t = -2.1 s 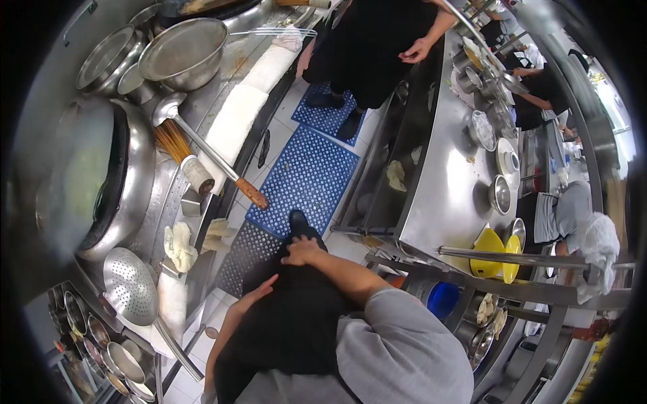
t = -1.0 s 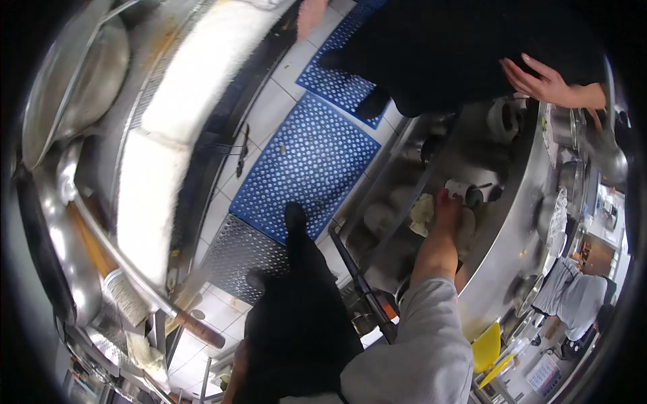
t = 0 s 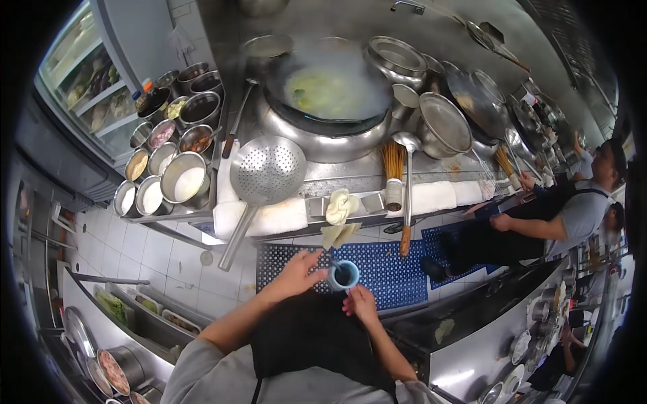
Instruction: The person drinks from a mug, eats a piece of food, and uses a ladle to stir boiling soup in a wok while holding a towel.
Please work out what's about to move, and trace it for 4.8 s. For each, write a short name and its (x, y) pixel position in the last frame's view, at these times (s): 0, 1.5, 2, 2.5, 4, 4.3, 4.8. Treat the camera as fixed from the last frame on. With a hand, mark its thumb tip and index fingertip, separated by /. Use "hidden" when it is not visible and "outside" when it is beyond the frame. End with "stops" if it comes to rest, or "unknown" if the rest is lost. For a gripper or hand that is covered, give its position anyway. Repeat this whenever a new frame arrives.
white mug with blue interior: (343, 276) (311, 298) (331, 330) (351, 342) (352, 276) (383, 292) (451, 313)
small dark spoon: (335, 265) (222, 261) (227, 266) (222, 264) (337, 253) (386, 282) hidden
left hand: (323, 272)/(321, 254) (210, 261)/(213, 258) (216, 266)/(220, 262) (223, 266)/(226, 261) (341, 257)/(342, 251) (379, 288)/(383, 270) (314, 316)/(312, 312)
right hand: (352, 288)/(348, 295) (361, 359)/(387, 326) (409, 402)/(404, 382) outside (364, 297)/(363, 297) (384, 306)/(377, 308) (447, 313)/(443, 311)

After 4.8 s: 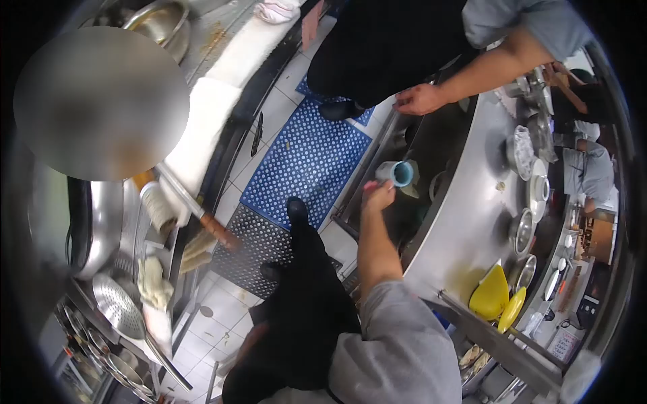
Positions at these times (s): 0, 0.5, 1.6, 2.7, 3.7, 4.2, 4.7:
long steel ladle with wooden grip: (182, 194) (182, 194) (77, 224) (53, 244) (68, 265) stops
pale yellow hand towel: (154, 283) (154, 283) (154, 283) (162, 379) (186, 378) (209, 374) (183, 354)
left hand: (269, 323)/(268, 313) (260, 320)/(257, 315) (191, 325)/(188, 313) (162, 382)/(152, 374) (173, 381)/(169, 365) (198, 386)/(185, 375) (173, 385)/(174, 376)
right hand: (391, 180)/(385, 179) (436, 149)/(430, 147) (151, 307)/(136, 278) (58, 263)/(60, 234) (171, 380)/(169, 369) (198, 373)/(192, 353) (173, 313)/(174, 304)

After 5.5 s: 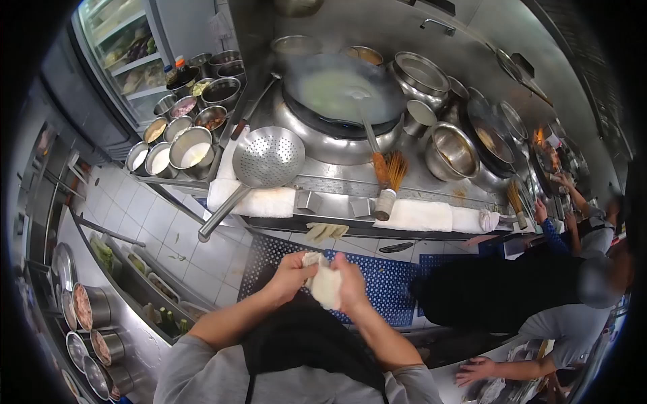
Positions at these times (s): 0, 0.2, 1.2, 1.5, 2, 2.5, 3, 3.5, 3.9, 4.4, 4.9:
long steel ladle with wooden grip: (370, 134) (370, 134) (362, 103) (355, 111) (394, 129) (387, 112) (366, 120) (401, 153) (379, 117) (364, 110) (378, 118)
pale yellow hand towel: (323, 281) (306, 242) (220, 221) (214, 199) (261, 190) (247, 202) (252, 210) (262, 206) (261, 208) (252, 219) (258, 218)
left hand: (317, 265)/(323, 259) (318, 258)/(305, 224) (219, 230)/(212, 215) (215, 205)/(210, 186) (270, 191)/(268, 179) (257, 202)/(253, 193) (262, 210)/(258, 202) (274, 209)/(270, 199) (270, 203)/(269, 195) (262, 214)/(258, 209) (270, 214)/(266, 211)
right hand: (346, 250)/(333, 264) (322, 223)/(304, 230) (363, 119)/(366, 113) (381, 147)/(379, 127) (431, 186)/(433, 158) (383, 131)/(391, 122) (376, 128)/(370, 124) (415, 181)/(415, 160) (385, 146)/(393, 134) (366, 113)/(372, 111) (391, 162)/(395, 139)

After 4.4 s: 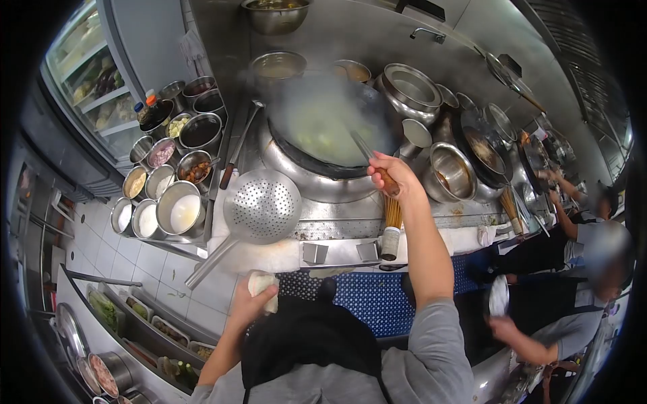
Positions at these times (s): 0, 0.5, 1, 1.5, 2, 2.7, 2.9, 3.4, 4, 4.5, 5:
long steel ladle with wooden grip: (364, 148) (384, 164) (381, 163) (372, 151) (362, 151) (407, 245) (411, 249) (407, 254) stops
pale yellow hand towel: (264, 288) (270, 285) (296, 284) (285, 291) (255, 306) (259, 299) (283, 309) (350, 329) (335, 319) (322, 322) (250, 311)
left hand: (276, 288)/(269, 279) (283, 285)/(277, 278) (309, 286)/(303, 278) (297, 287)/(292, 285) (266, 311)/(252, 301) (265, 312)/(258, 299) (291, 318)/(286, 303) (347, 337)/(350, 325) (333, 326)/(334, 310) (317, 329)/(321, 316) (247, 321)/(244, 313)
right hand: (372, 161)/(375, 153) (405, 223)/(407, 195) (399, 211)/(403, 187) (380, 174)/(383, 164) (399, 200)/(389, 172) (399, 294)/(409, 276) (394, 300)/(409, 285) (410, 386)/(421, 379) (408, 384)/(418, 378) (412, 376)/(414, 377) (421, 369)/(424, 371)

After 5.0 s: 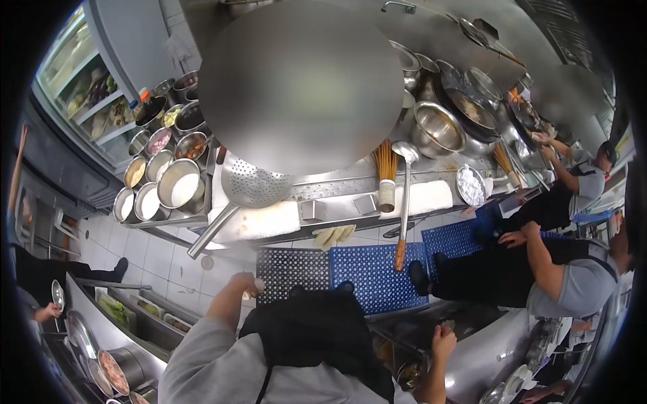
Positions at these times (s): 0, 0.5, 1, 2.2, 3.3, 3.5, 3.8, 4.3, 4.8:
pale yellow hand towel: (257, 286) (292, 283) (279, 292) (325, 299) (333, 311) (335, 314) (314, 305) (318, 309) (313, 308)
left hand: (255, 296)/(251, 288) (288, 293)/(286, 274) (282, 298)/(279, 288) (327, 307)/(323, 293) (330, 317)/(329, 300) (332, 322)/(332, 308) (310, 315)/(309, 293) (314, 319)/(311, 304) (312, 318)/(306, 300)

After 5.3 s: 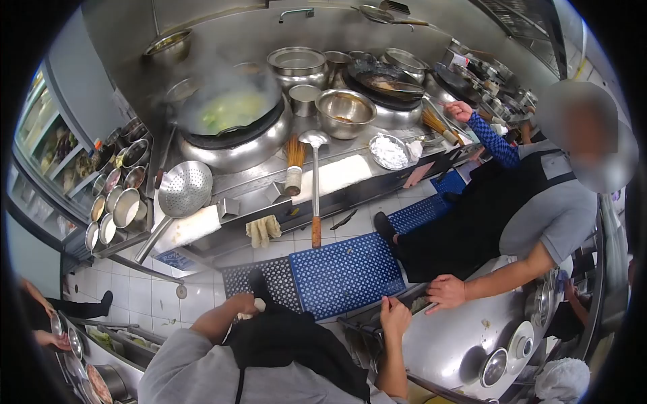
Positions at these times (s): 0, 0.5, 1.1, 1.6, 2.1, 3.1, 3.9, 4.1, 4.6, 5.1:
long steel ladle with wooden grip: (315, 187) (315, 187) (315, 187) (310, 159) (248, 121) (268, 122) (270, 121) (257, 116) (262, 129) (270, 143)
pale yellow hand towel: (257, 306) (257, 306) (246, 297) (214, 297) (208, 296) (207, 307) (197, 267) (183, 267) (182, 275) (235, 267)
left hand: (256, 313)/(250, 307) (256, 315)/(250, 304) (244, 308)/(240, 300) (217, 306)/(211, 303) (214, 297)/(206, 298) (213, 305)/(207, 304) (201, 266)/(203, 263) (186, 265)/(191, 261) (185, 276)/(191, 271) (234, 276)/(235, 268)
right hand: (386, 298)/(390, 303) (385, 300)/(388, 304) (342, 258)/(344, 256) (295, 212)/(299, 214) (256, 134)/(257, 135) (281, 134)/(271, 118) (277, 134)/(273, 121) (250, 133)/(254, 123) (240, 134)/(245, 127) (327, 337)/(334, 340)

